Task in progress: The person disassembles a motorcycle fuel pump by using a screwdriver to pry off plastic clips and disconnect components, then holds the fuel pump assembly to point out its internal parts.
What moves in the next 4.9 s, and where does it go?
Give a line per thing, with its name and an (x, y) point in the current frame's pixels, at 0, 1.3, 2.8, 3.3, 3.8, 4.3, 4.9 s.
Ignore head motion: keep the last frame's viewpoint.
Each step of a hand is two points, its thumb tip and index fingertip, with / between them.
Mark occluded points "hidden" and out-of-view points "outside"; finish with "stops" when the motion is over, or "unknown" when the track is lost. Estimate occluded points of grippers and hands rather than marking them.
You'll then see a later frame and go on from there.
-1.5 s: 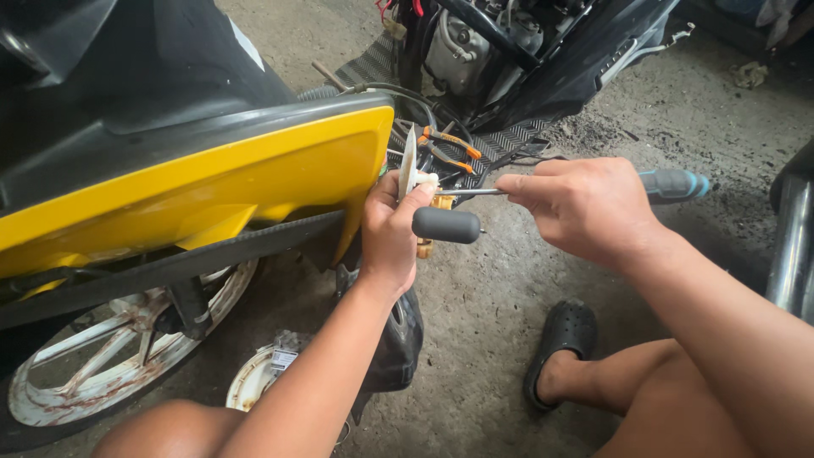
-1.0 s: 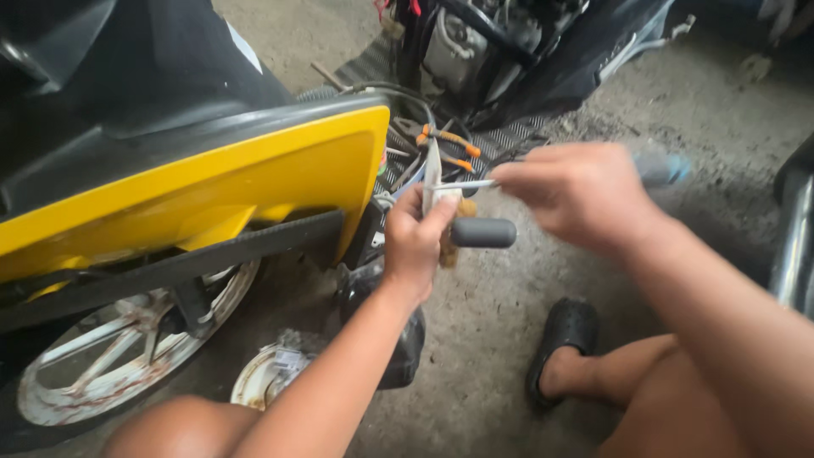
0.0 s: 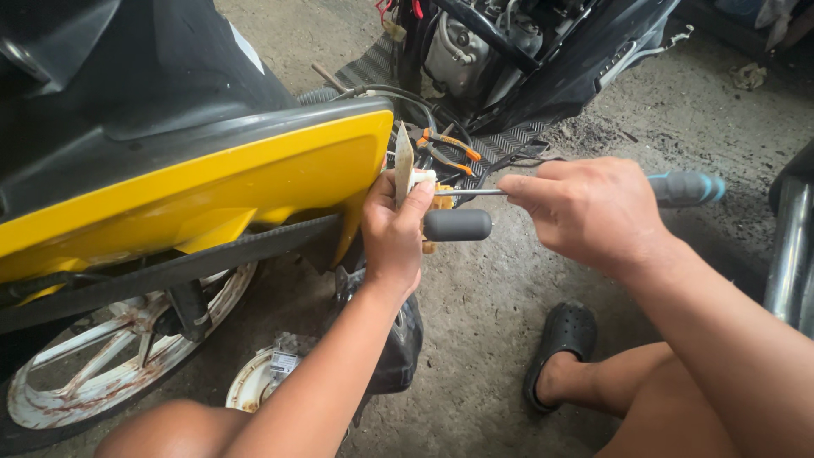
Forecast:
yellow fuel pump assembly with black float: (432, 206) (436, 214) (452, 297) (493, 233) (504, 212) (509, 206) (479, 240)
flathead screwdriver with blue and black handle: (585, 191) (572, 192) (484, 321) (548, 240) (567, 218) (575, 206) (548, 221)
white fuel strainer filter: (406, 165) (408, 167) (400, 162) (409, 165) (401, 169) (396, 191) (396, 191)
left hand: (426, 184)/(426, 185) (427, 183)/(425, 186) (406, 178)/(417, 181) (401, 170)/(412, 172) (411, 174)/(379, 169) (461, 171)/(482, 174) (421, 219)/(442, 206)
right hand: (535, 203)/(503, 186) (521, 207)/(502, 189) (459, 315)/(464, 319) (507, 240)/(512, 244) (520, 212)/(526, 222) (527, 200)/(529, 213) (500, 213)/(504, 240)

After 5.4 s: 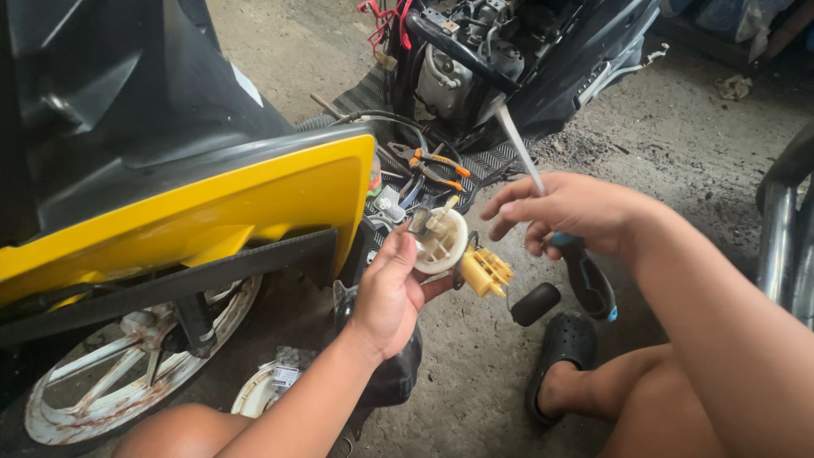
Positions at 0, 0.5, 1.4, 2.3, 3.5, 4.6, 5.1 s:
yellow fuel pump assembly with black float: (467, 258) (447, 269) (420, 279) (410, 271) (401, 231) (424, 223) (455, 196)
flathead screwdriver with blue and black handle: (552, 214) (519, 230) (501, 228) (498, 226) (523, 209) (505, 230) (521, 204)
left hand: (406, 234)/(429, 219) (392, 245)/(438, 241) (372, 248)/(441, 250) (367, 251)/(430, 257) (353, 227)/(420, 234) (374, 224)/(423, 219) (421, 210)/(431, 209)
right hand: (499, 213)/(488, 218) (478, 256)/(467, 251) (456, 252)/(453, 250) (446, 231)/(452, 242) (484, 223)/(476, 211) (463, 240)/(452, 211) (476, 204)/(473, 194)

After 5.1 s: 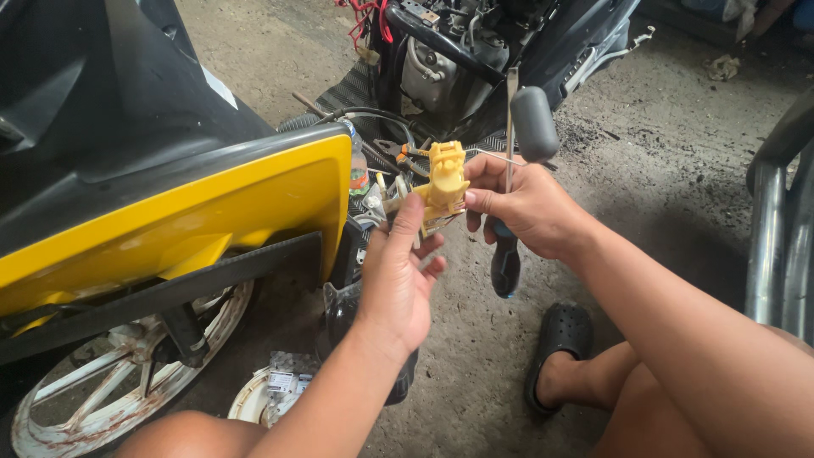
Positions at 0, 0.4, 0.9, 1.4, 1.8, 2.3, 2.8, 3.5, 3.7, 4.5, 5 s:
yellow fuel pump assembly with black float: (441, 188) (422, 191) (402, 200) (406, 200) (407, 199) (402, 200) (407, 212) (429, 217) (430, 221) (431, 246) (420, 259)
flathead screwdriver with blue and black handle: (507, 193) (510, 194) (509, 192) (502, 192) (505, 189) (501, 186) (498, 190) (477, 206) (483, 187) (484, 188) (412, 145)
left hand: (406, 203)/(418, 202) (393, 193)/(419, 202) (366, 196)/(427, 219) (369, 196)/(431, 218) (373, 195)/(428, 215) (366, 196)/(422, 216) (375, 208)/(425, 230) (401, 213)/(450, 245) (403, 214)/(452, 242) (406, 242)/(426, 258) (399, 250)/(404, 270)
right hand: (463, 196)/(460, 186) (460, 200)/(455, 193) (465, 192)/(456, 196) (453, 191)/(449, 204) (459, 183)/(458, 196) (462, 194)/(444, 180) (488, 201)/(457, 198) (447, 176)/(450, 197) (451, 177)/(465, 189) (464, 158)/(461, 168) (397, 117)/(403, 129)

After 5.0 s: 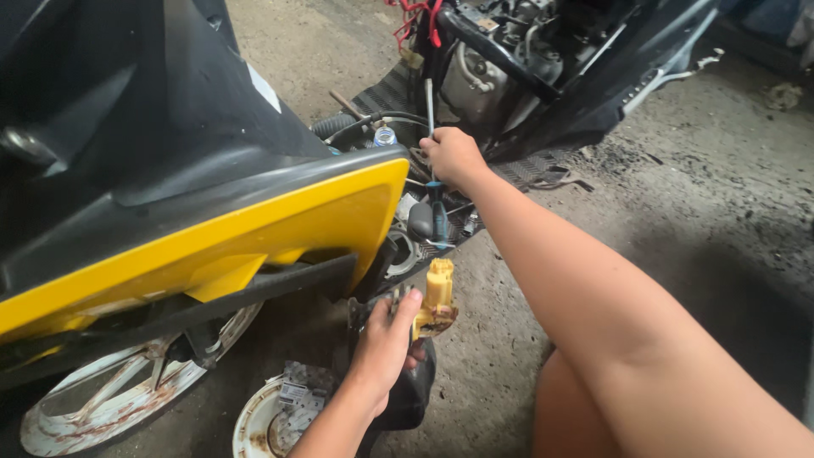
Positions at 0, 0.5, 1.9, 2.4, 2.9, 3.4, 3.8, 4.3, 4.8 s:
yellow fuel pump assembly with black float: (434, 303) (425, 303) (399, 355) (267, 442) outside outside (313, 426) (378, 373) (380, 385)
flathead screwdriver with blue and black handle: (434, 170) (435, 173) (404, 259) stops
left hand: (413, 294)/(416, 310) (403, 296)/(409, 316) (360, 347)/(419, 369) outside/(270, 412) outside outside (257, 452)/(315, 398) (284, 402)/(311, 344) outside/(315, 369)
right hand: (421, 141)/(426, 154) (421, 154)/(429, 147) (458, 291)/(443, 278) outside outside outside outside/(351, 391) (370, 423)/(357, 348) (371, 435)/(359, 359)

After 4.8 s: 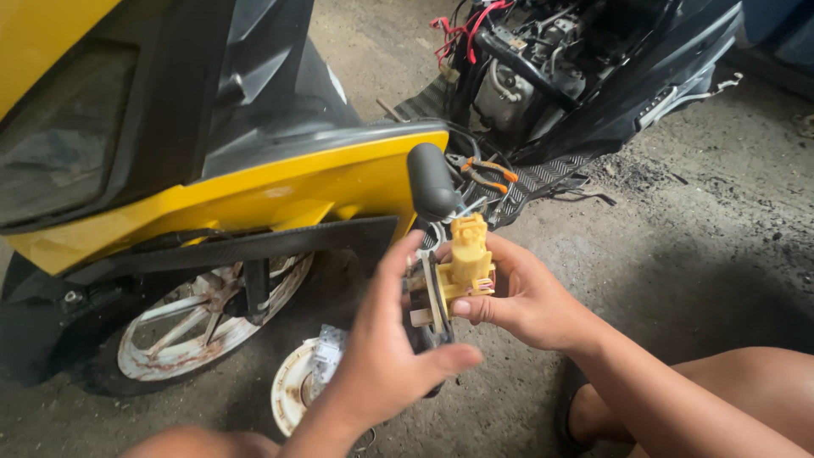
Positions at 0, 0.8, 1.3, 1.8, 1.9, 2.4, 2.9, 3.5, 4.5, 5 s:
yellow fuel pump assembly with black float: (462, 270) (431, 268) (428, 271) (429, 264) (429, 265) (435, 259) stops
left hand: (470, 356)/(414, 244) (436, 332)/(414, 243) (411, 351)/(408, 246) (428, 322)/(410, 253) (429, 312)/(410, 256) (448, 297)/(414, 252) (460, 296)/(422, 256) (459, 305)/(420, 251) (448, 326)/(422, 245) (433, 328)/(409, 242)
right hand: (455, 307)/(442, 252) (474, 269)/(430, 256) (455, 269)/(439, 261) (455, 294)/(442, 273) (449, 303)/(437, 274) (473, 278)/(476, 260) (485, 258)/(477, 261) (460, 304)/(463, 291) (484, 276)/(451, 240) (442, 322)/(448, 234)

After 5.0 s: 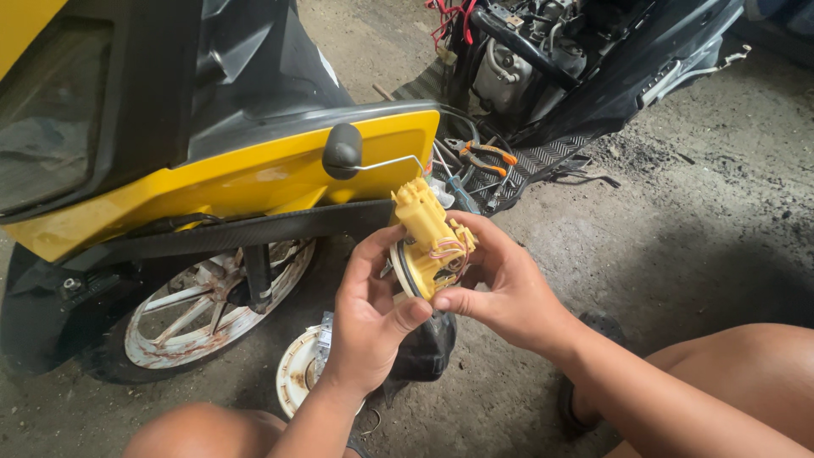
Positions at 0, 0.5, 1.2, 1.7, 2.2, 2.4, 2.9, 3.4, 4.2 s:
yellow fuel pump assembly with black float: (430, 242) (423, 248) (427, 249) (441, 253) (492, 220) (483, 214) (483, 211) (479, 215) (470, 219)
left hand: (424, 308)/(402, 227) (398, 303)/(392, 236) (392, 301)/(397, 232) (407, 295)/(417, 223) (459, 204)/(523, 194) (447, 184)/(518, 193) (442, 189)/(505, 191) (438, 201)/(500, 187) (440, 212)/(484, 203)
right hand: (437, 304)/(443, 218) (427, 333)/(424, 238) (431, 336)/(427, 233) (444, 328)/(439, 227) (548, 255)/(510, 213) (537, 222)/(507, 222) (513, 220)/(517, 227) (510, 231)/(521, 239) (502, 239)/(502, 235)

